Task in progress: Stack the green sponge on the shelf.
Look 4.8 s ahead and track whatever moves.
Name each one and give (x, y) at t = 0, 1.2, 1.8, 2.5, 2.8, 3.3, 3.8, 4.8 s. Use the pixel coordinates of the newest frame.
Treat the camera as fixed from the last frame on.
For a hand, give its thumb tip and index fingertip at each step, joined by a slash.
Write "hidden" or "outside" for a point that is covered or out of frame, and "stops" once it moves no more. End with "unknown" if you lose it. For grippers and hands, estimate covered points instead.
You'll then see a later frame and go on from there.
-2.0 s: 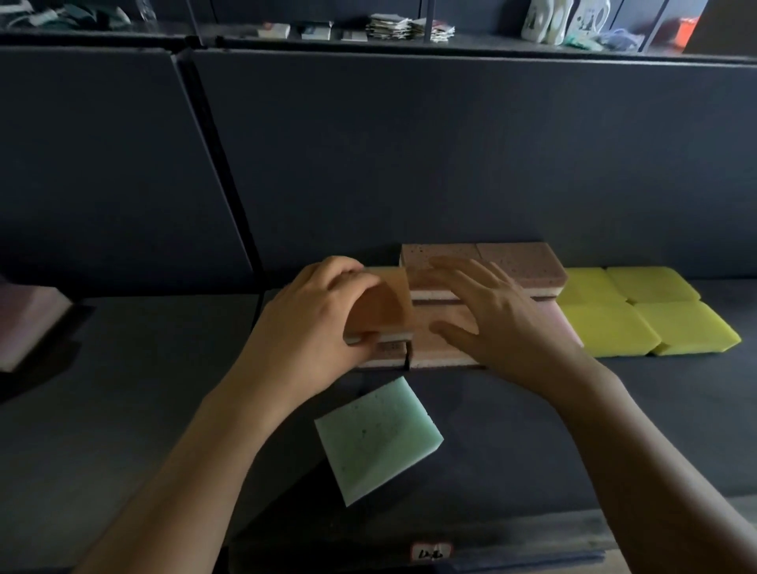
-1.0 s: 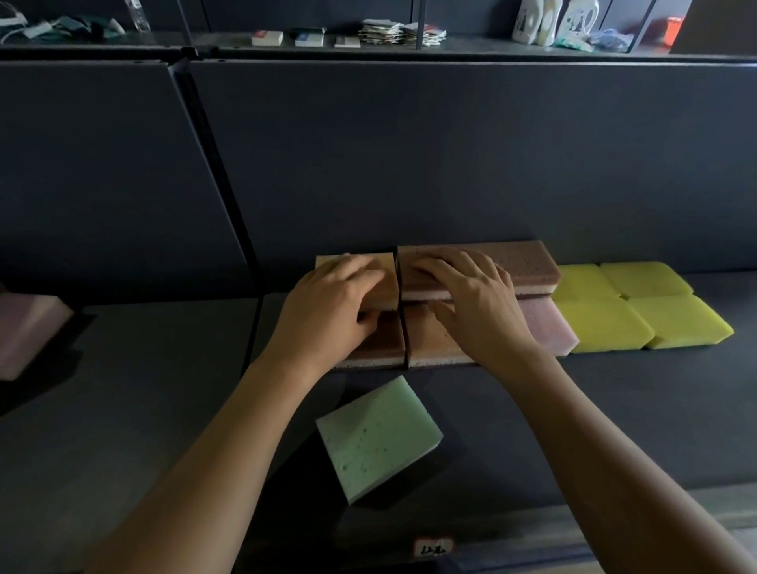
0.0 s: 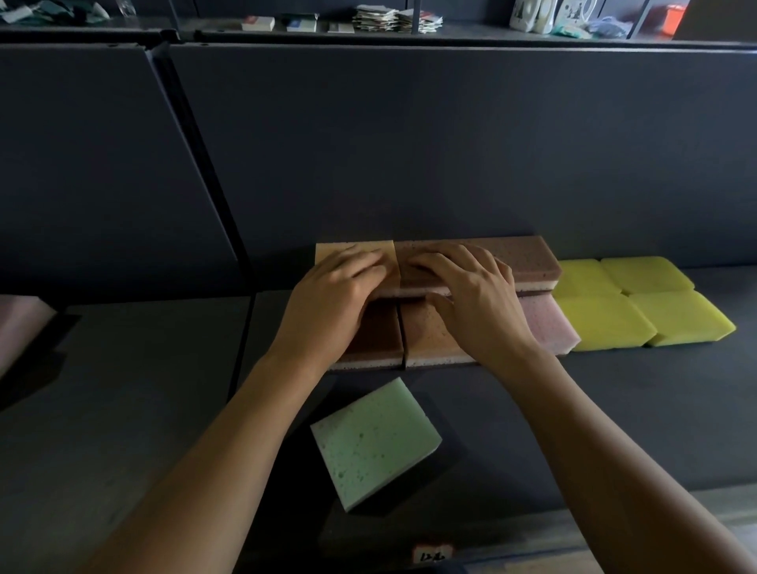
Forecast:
mint green sponge: (375, 443) (391, 430) (444, 435) (507, 393) (511, 387) (534, 341) (537, 310) (525, 306)
left hand: (358, 290)/(382, 266) (416, 466)/(384, 395) (463, 494)/(454, 399) (521, 441)/(511, 361) (532, 431)/(514, 350) (526, 394)/(505, 295) (496, 370)/(480, 327) (478, 365)/(472, 337)
right hand: (431, 296)/(415, 255) (435, 402)/(421, 371) (475, 486)/(453, 383) (531, 436)/(521, 360) (524, 429)/(520, 352) (549, 377)/(539, 321) (560, 339)/(541, 291) (535, 341)/(522, 286)

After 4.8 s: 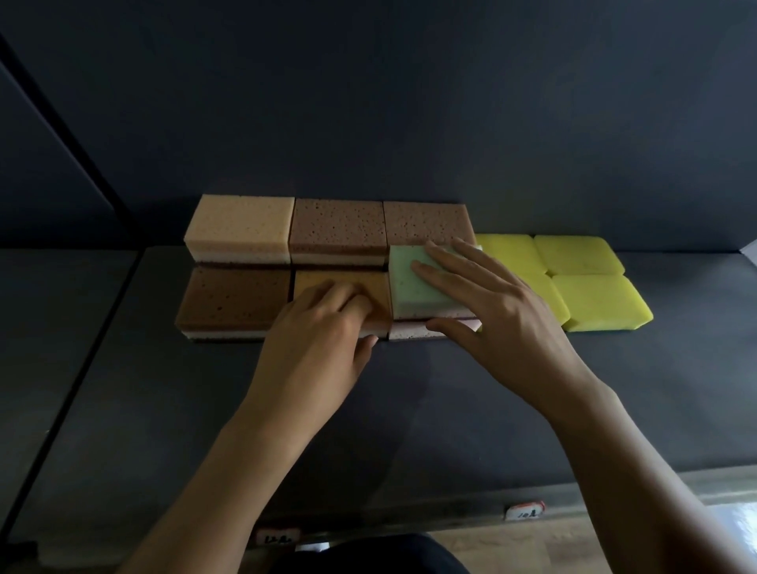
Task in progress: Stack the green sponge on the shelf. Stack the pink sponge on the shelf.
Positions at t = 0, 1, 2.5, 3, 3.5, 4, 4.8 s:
mint green sponge: (432, 282) (431, 280) hidden hidden hidden (448, 270) (448, 270)
yellow sponge with dark green scouring pad: hidden hidden outside outside outside outside (282, 404)
pink layered sponge: hidden hidden outside outside outside outside (334, 416)
left hand: (369, 343)/(367, 311) (405, 320)/(401, 268) outside outside outside outside (265, 466)/(270, 399)
right hand: (432, 320)/(421, 259) (445, 324)/(445, 262) outside outside outside outside (352, 428)/(350, 360)

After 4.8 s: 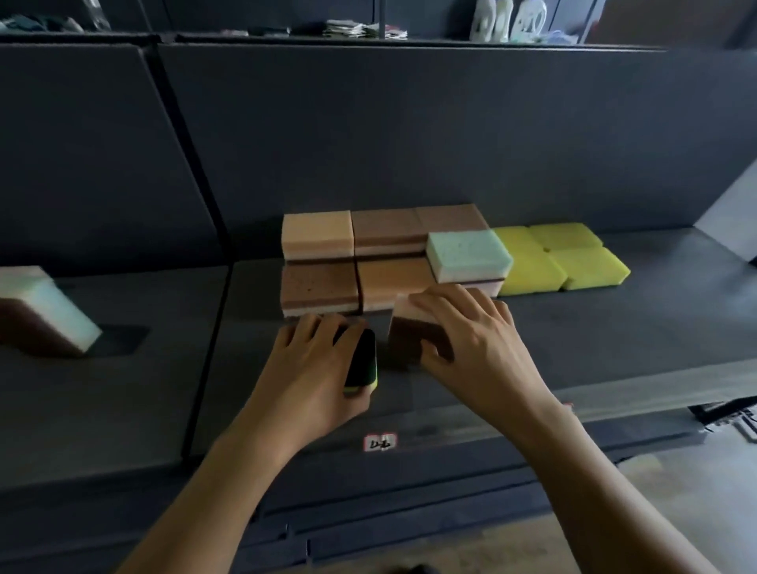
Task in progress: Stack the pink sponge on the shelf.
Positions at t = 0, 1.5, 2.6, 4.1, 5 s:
yellow sponge with dark green scouring pad: (360, 360) (343, 376) stops
pink layered sponge: (419, 328) (416, 318) (432, 313) (404, 262) (405, 259)
left hand: (366, 383)/(361, 341) (380, 342)/(379, 303) (432, 350)/(422, 294) (395, 288)/(400, 243) (394, 292)/(414, 246)
right hand: (426, 347)/(419, 300) (413, 340)/(412, 300) (446, 347)/(442, 287) (467, 278)/(455, 255) (458, 280)/(453, 256)

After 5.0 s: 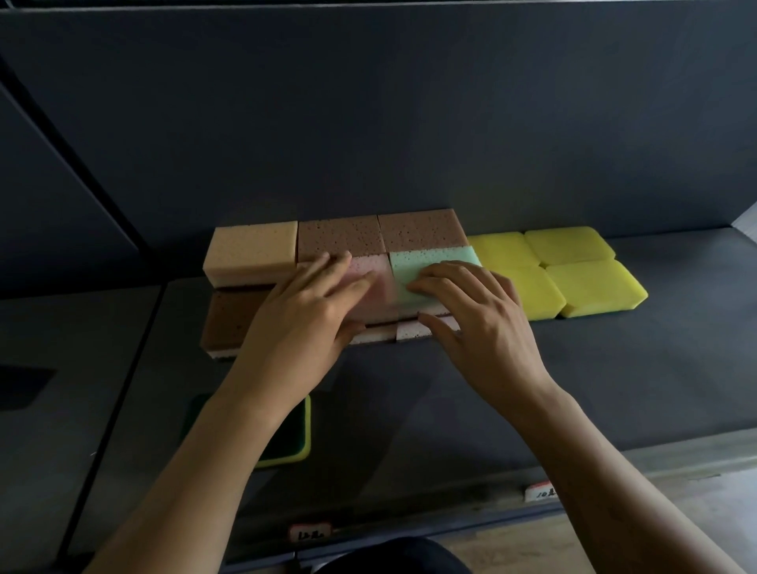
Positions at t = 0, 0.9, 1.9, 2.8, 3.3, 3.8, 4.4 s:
yellow sponge with dark green scouring pad: (274, 431) (257, 427) (479, 384) (592, 344) (607, 337) (602, 326) (578, 293)
left hand: (345, 329)/(368, 272) (251, 479)/(241, 390) (484, 429)/(476, 354) (583, 387)/(577, 320) (552, 360)/(583, 298) (575, 369)/(570, 302) (587, 327)/(570, 252)
right hand: (424, 315)/(419, 285) (303, 430)/(296, 388) (558, 375)/(549, 340) (636, 371)/(614, 315) (634, 352)/(613, 310) (612, 364)/(599, 296) (583, 320)/(570, 281)

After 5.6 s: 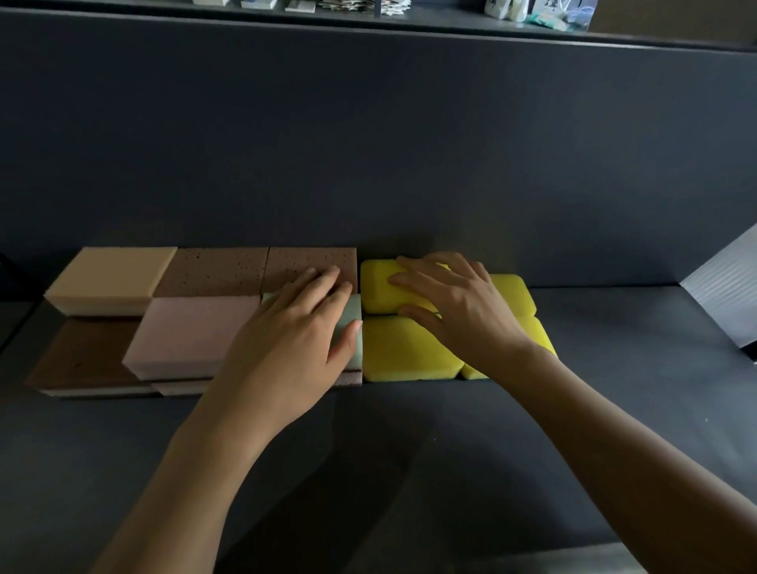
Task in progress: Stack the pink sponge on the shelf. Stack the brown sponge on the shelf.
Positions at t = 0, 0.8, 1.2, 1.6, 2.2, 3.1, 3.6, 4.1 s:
left hand: (359, 321)/(345, 284) (361, 316)/(348, 281) (294, 374)/(297, 341) (101, 536)/(97, 495) outside outside outside outside
right hand: (403, 309)/(396, 275) (400, 317)/(390, 278) (357, 372)/(353, 347) (159, 507)/(164, 471) outside outside outside outside

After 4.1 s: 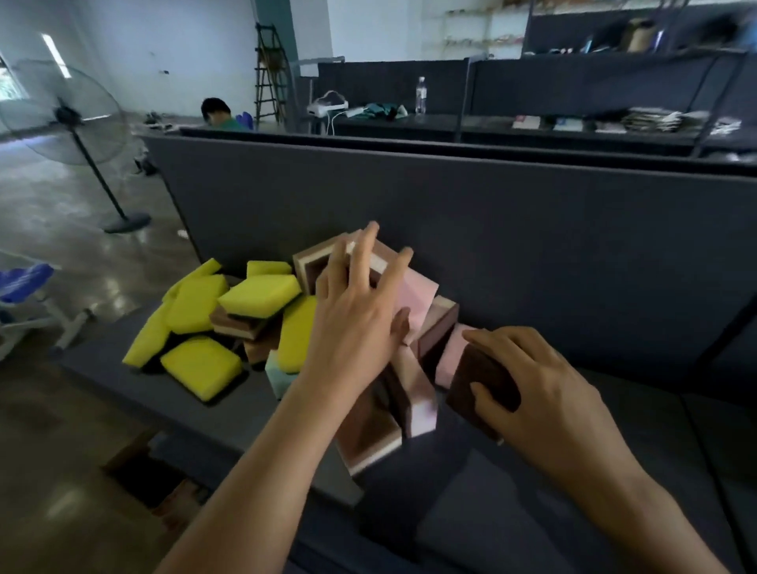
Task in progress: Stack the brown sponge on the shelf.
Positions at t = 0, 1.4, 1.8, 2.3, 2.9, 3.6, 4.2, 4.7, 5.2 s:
mint green sponge with brown backing: (483, 388) outside outside outside outside outside outside outside outside
brown layered sponge: (376, 257) outside outside outside outside stops
left hand: (399, 313)/(397, 255) outside outside outside outside outside outside outside outside
right hand: (472, 393)/(467, 337) outside outside outside outside outside outside outside outside

